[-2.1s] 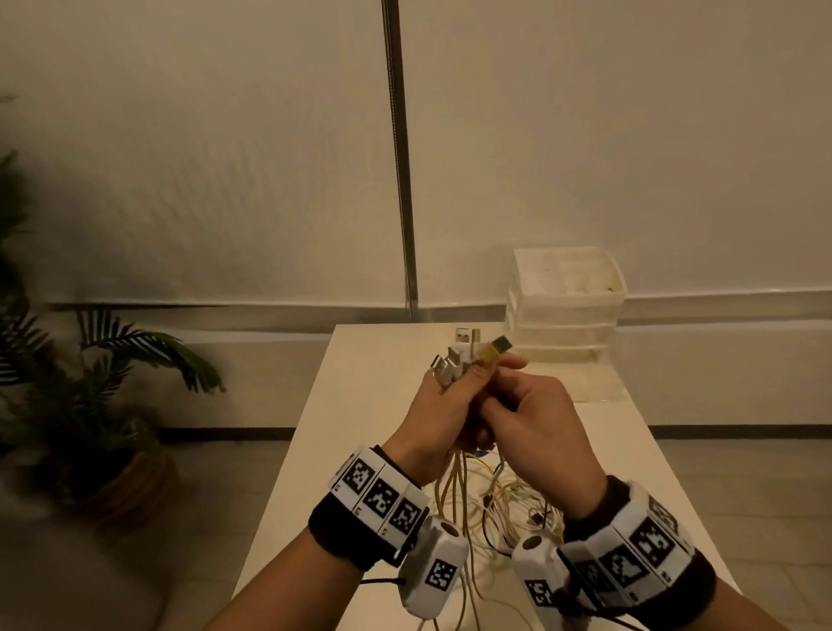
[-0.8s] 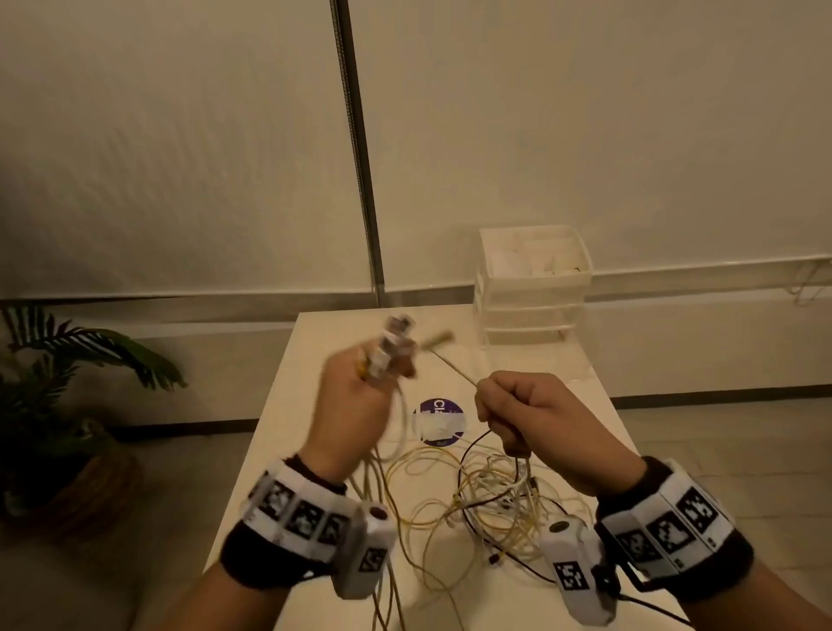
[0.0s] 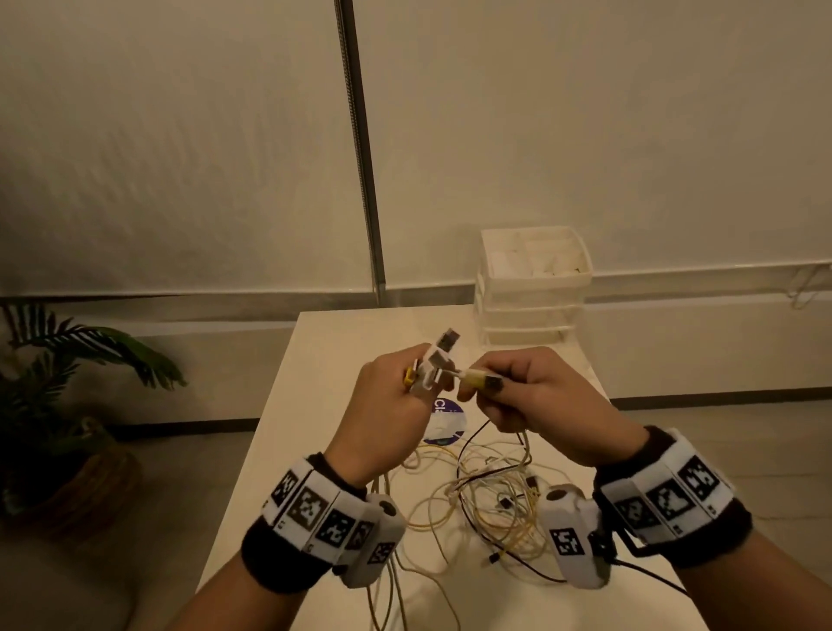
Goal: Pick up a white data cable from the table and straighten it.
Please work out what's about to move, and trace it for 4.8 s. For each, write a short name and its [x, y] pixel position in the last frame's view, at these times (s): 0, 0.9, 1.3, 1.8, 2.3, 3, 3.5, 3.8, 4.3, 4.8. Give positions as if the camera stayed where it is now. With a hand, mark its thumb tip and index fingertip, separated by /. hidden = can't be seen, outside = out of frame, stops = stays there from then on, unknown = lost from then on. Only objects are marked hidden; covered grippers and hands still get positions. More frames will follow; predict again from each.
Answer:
bundle of USB cables: [429, 370] [418, 366] [262, 306] [402, 357] [367, 348] [292, 312] hidden hidden hidden hidden
white data cable: [462, 375] [458, 369] [417, 356] [470, 381] [454, 392] [443, 381] hidden hidden hidden hidden
left hand: [435, 367]/[450, 385] [417, 370]/[436, 383] [283, 296]/[288, 278] [408, 355]/[426, 376] [380, 352]/[388, 304] [315, 307]/[330, 327] unknown
right hand: [477, 378]/[464, 402] [482, 384]/[464, 405] [521, 415]/[515, 446] [493, 385]/[476, 416] [523, 410]/[516, 438] [540, 428]/[532, 463] unknown

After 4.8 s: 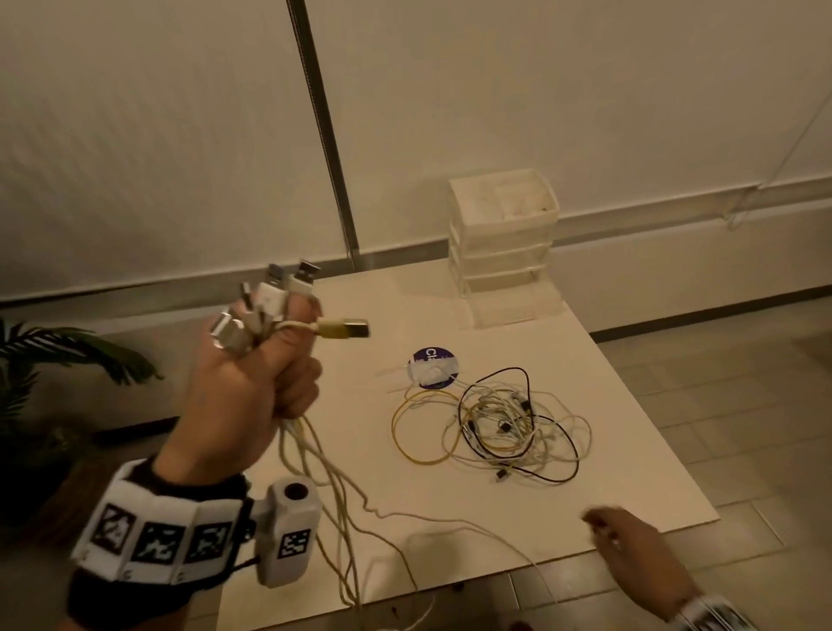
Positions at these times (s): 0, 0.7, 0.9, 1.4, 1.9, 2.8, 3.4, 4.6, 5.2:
bundle of USB cables: hidden [345, 318] [341, 316] [443, 249] [468, 251] [449, 262] [448, 274] [427, 256] [408, 256]
white data cable: [504, 431] [504, 431] [457, 417] [524, 255] [546, 305] [541, 319] [476, 261] hidden [467, 328]

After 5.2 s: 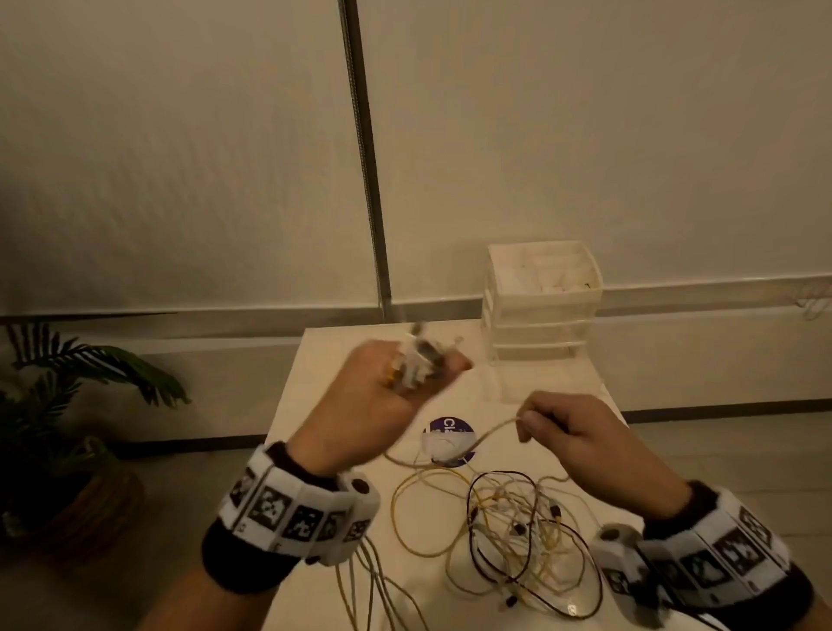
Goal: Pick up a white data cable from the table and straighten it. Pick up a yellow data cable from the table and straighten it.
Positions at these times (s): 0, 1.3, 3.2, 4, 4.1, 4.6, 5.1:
bundle of USB cables: [413, 364] [298, 284] [381, 487] [404, 414] [406, 407] [460, 339] [296, 294]
white data cable: [476, 444] [437, 355] outside hidden hidden hidden hidden
yellow data cable: [435, 513] [435, 513] [435, 513] [435, 513] [448, 523] [552, 449] [405, 391]
left hand: [458, 360]/[466, 379] [324, 292]/[338, 284] [442, 466]/[466, 459] [448, 396]/[467, 416] [445, 393]/[464, 422] [498, 324]/[511, 351] [335, 264]/[365, 298]
right hand: [521, 417]/[525, 446] [533, 404]/[529, 433] outside [566, 527]/[571, 534] [572, 508]/[569, 511] [501, 337]/[486, 338] [459, 430]/[440, 431]

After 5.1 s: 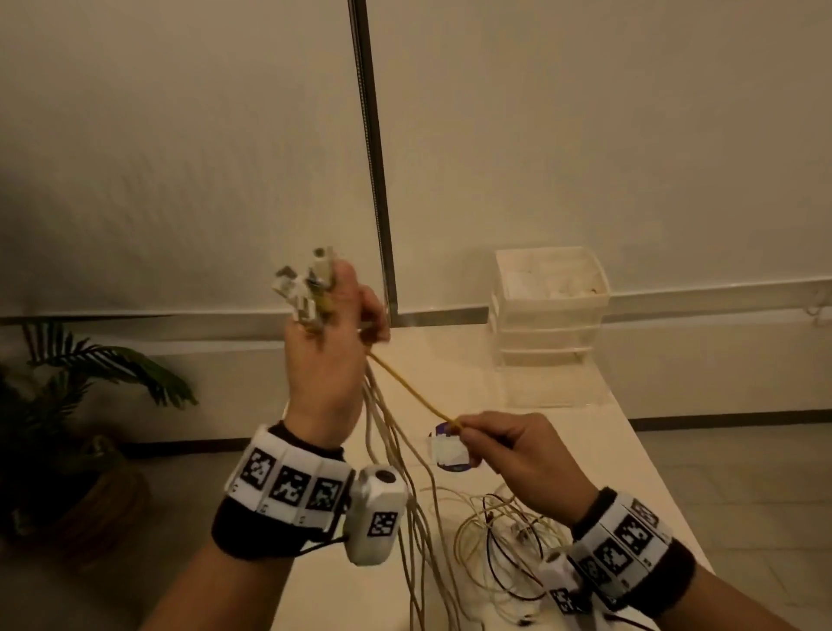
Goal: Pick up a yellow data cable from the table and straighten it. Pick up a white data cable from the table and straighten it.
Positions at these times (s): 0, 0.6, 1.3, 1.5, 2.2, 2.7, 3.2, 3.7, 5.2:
bundle of USB cables: [311, 294] [431, 352] [472, 373] [451, 355] [431, 347] hidden hidden hidden [414, 386]
yellow data cable: [413, 392] [511, 432] [522, 441] [531, 442] [492, 375] hidden hidden hidden hidden
white data cable: hidden hidden [513, 540] [513, 540] [513, 540] [513, 540] [513, 540] [513, 540] [605, 529]
left hand: [349, 265]/[377, 299] [442, 353]/[459, 378] [476, 381]/[486, 389] [441, 365]/[465, 373] [426, 361]/[447, 369] unknown
right hand: [467, 432]/[448, 432] [485, 356]/[475, 385] [492, 372]/[494, 403] [497, 384]/[487, 413] [515, 385]/[502, 420] unknown

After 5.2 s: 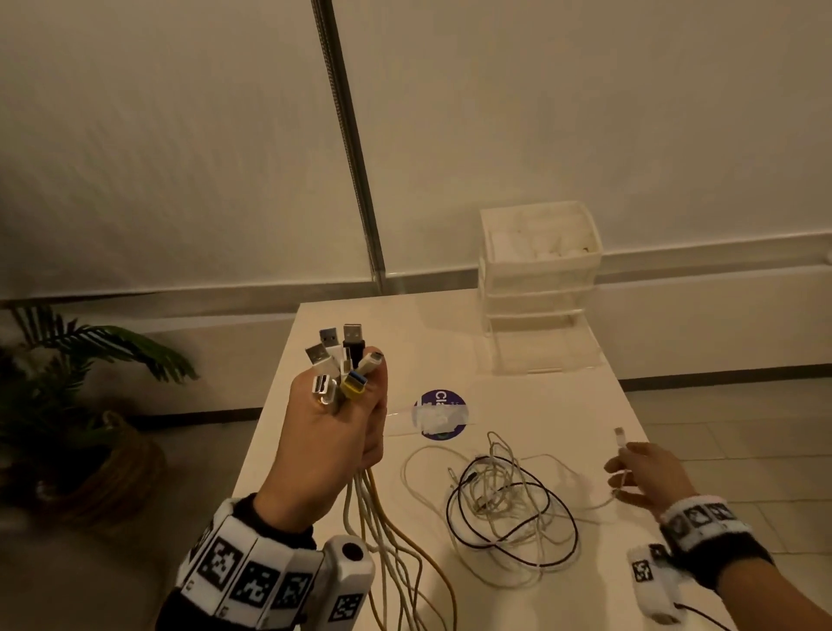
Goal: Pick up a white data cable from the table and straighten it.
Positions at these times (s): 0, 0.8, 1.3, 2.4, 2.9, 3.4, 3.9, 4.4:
bundle of USB cables: [339, 368] [281, 361] [328, 363] [310, 372] [367, 382] [174, 315] [376, 389] [184, 332]
white data cable: [572, 501] [510, 228] [409, 502] [384, 397] [410, 495] [335, 355] [422, 493] [347, 350]
left hand: [380, 353]/[370, 415] [310, 341]/[316, 393] [370, 355]/[375, 377] [357, 386]/[347, 400] [390, 383]/[401, 394] [208, 307]/[207, 327] [377, 398]/[389, 409] [214, 320]/[219, 334]
right hand: [618, 452]/[613, 452] outside [375, 379]/[370, 394] [458, 392]/[472, 436] [402, 386]/[403, 428] [449, 392]/[448, 435] [415, 392]/[410, 431] [462, 399]/[453, 430]

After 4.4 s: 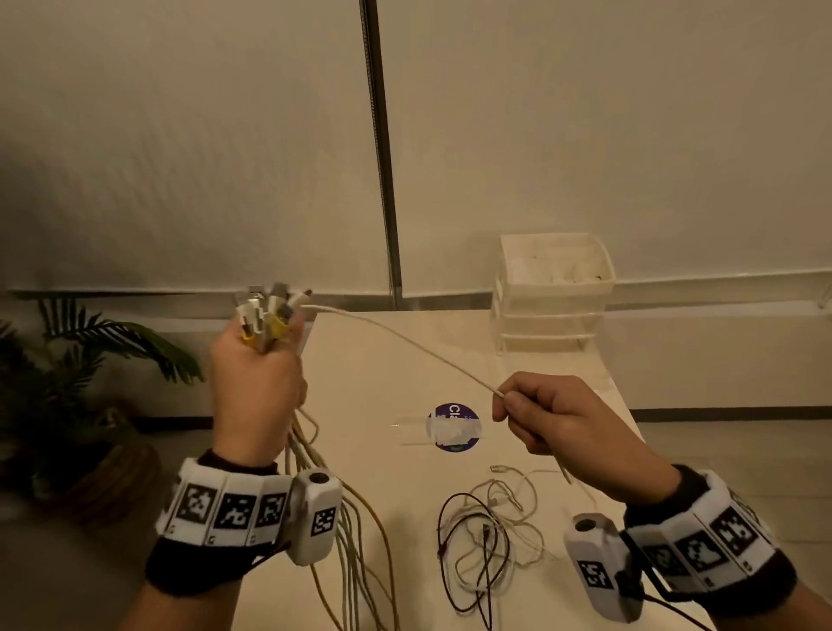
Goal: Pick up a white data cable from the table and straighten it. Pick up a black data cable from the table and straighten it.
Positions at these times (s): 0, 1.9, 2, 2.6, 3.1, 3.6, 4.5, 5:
bundle of USB cables: [268, 317] hidden hidden hidden [334, 438] [345, 430] [441, 350] [304, 303]
black data cable: [473, 553] [473, 553] [473, 553] [473, 553] [473, 553] [460, 549] [483, 503] [448, 412]

